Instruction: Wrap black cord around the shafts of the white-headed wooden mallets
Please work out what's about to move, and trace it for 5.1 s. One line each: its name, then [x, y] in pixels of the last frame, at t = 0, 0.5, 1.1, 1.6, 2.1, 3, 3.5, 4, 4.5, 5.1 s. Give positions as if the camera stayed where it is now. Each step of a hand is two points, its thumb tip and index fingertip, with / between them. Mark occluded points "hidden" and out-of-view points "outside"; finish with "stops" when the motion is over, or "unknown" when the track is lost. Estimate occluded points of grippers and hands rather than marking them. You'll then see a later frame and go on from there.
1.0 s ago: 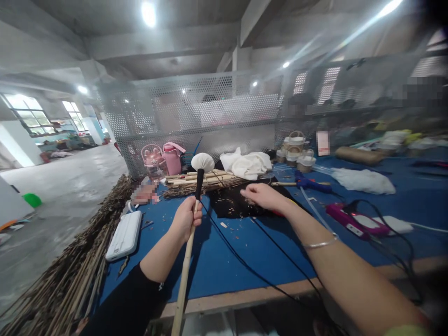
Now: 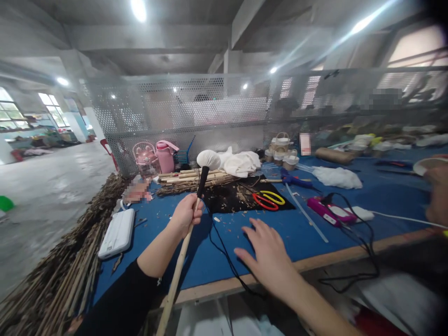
white-headed wooden mallet: [191, 227] [199, 231] [207, 219] [206, 221] [203, 230] [208, 228] stops
black cord: [225, 252] [221, 257] [228, 249] [230, 252] [228, 259] [230, 259] [234, 257] [237, 255] [237, 260] [239, 259]
left hand: [200, 196]/[201, 199] [208, 201]/[208, 206] [217, 196]/[209, 195] [215, 194]/[208, 195] [217, 199]/[216, 204] [220, 198]/[215, 200] [224, 205]/[215, 200] [220, 199]/[217, 200] [221, 199]/[222, 206] [222, 201]/[218, 206]
right hand: [237, 257]/[237, 244] [213, 192]/[211, 196] [214, 193]/[215, 198] [216, 193]/[217, 199] [217, 199]/[221, 202] [217, 194]/[218, 196] [216, 197]/[220, 203] [216, 198]/[219, 201] [219, 196]/[215, 195] [217, 198]/[214, 199]

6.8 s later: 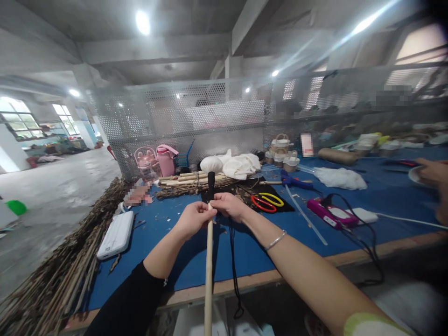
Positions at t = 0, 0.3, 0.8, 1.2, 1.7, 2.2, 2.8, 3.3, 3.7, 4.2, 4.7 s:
white-headed wooden mallet: [210, 231] [213, 231] [207, 234] [213, 232] [207, 234] [214, 233] [200, 232] [175, 228] [175, 228] [177, 205] [183, 198]
black cord: [233, 259] [235, 261] [235, 262] [235, 262] [236, 262] [237, 262] [241, 261] [241, 248] [241, 240] [241, 233] [238, 232]
left hand: [220, 210]/[212, 213] [218, 209]/[216, 213] [218, 211]/[210, 215] [218, 209]/[216, 213] [218, 215]/[206, 217] [218, 209]/[214, 216] [205, 201]/[202, 198] [179, 186]/[175, 192] [183, 189]/[178, 195] [184, 186]/[180, 196] [190, 187]/[188, 198]

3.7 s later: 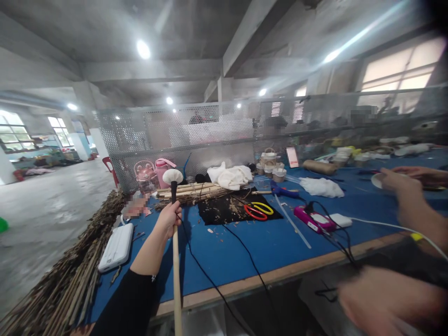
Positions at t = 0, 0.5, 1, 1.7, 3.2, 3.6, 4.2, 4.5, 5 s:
white-headed wooden mallet: [175, 237] [177, 215] [182, 208] [182, 210] [183, 237] [188, 236] stops
black cord: [236, 247] [236, 241] [234, 241] hidden hidden [209, 289] [205, 271] [214, 268] [220, 271]
left hand: [181, 200]/[177, 205] [183, 197]/[180, 206] [188, 198]/[186, 208] [189, 199]/[186, 209] [197, 204]/[191, 210] [207, 199]/[201, 204] [208, 205]/[204, 210] [192, 194]/[201, 206] [183, 194]/[199, 205]

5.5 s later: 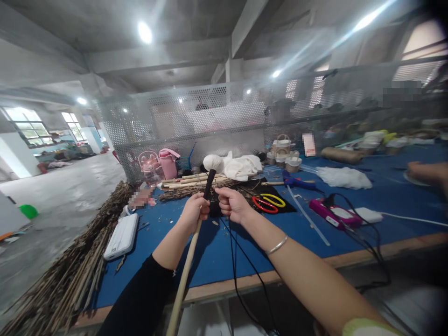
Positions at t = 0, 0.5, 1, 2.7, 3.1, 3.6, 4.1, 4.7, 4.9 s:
white-headed wooden mallet: [197, 231] [198, 235] [198, 227] [196, 235] [195, 237] [201, 232] [208, 233] [212, 234] [212, 236]
black cord: [234, 261] [237, 264] [235, 262] [228, 266] [231, 265] [239, 262] [244, 263] stops
left hand: [210, 196]/[208, 198] [214, 204]/[207, 203] [206, 190]/[206, 196] [207, 197]/[209, 203] [206, 198]/[208, 205] [214, 199]/[208, 199] [215, 197]/[213, 203] [219, 204]/[217, 211] [222, 212]/[213, 212]
right hand: [215, 190]/[226, 196] [221, 186]/[232, 192] [214, 190]/[225, 197] [209, 210]/[205, 195] [211, 209]/[210, 199] [208, 196]/[213, 197] [212, 193]/[214, 199] [212, 198]/[217, 203] [209, 203]/[217, 207]

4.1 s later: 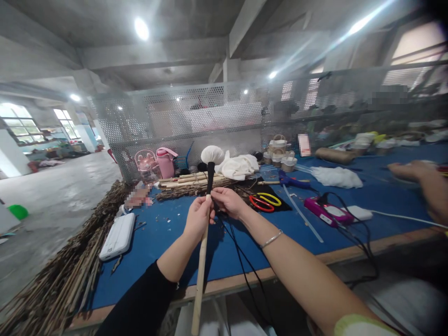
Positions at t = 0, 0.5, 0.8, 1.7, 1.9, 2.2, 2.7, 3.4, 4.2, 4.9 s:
white-headed wooden mallet: [205, 231] [210, 232] [209, 234] [211, 233] [211, 234] [209, 235] [214, 235] stops
black cord: [241, 261] [241, 256] [243, 259] [243, 258] [244, 258] [244, 257] [244, 255] [247, 256] [247, 253] [247, 251]
left hand: [213, 196]/[211, 202] [217, 203]/[214, 210] [220, 211]/[210, 211] [217, 203]/[215, 206] [218, 207]/[218, 211] [219, 209]/[212, 215] [218, 208]/[216, 211] [216, 209]/[216, 212] [218, 211]/[216, 216] [216, 209]/[212, 215]
right hand: [210, 192]/[212, 198] [209, 197]/[214, 202] [207, 202]/[214, 206] [211, 196]/[215, 198] [211, 201]/[213, 202] [208, 201]/[212, 205] [209, 199]/[214, 205] [209, 201]/[212, 204] stops

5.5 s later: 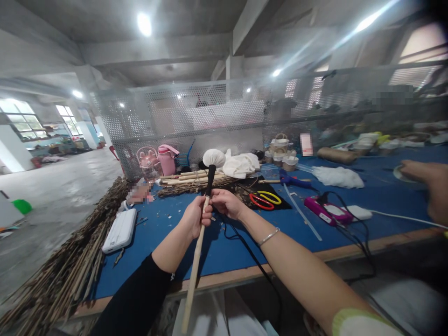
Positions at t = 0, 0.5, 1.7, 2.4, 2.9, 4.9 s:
white-headed wooden mallet: [202, 231] [201, 231] [203, 229] [207, 228] [201, 232] [178, 224]
left hand: [209, 197]/[210, 202] [208, 195]/[209, 202] [216, 203]/[209, 207] [215, 197]/[216, 205] [213, 199]/[209, 205] [184, 184]/[186, 193]

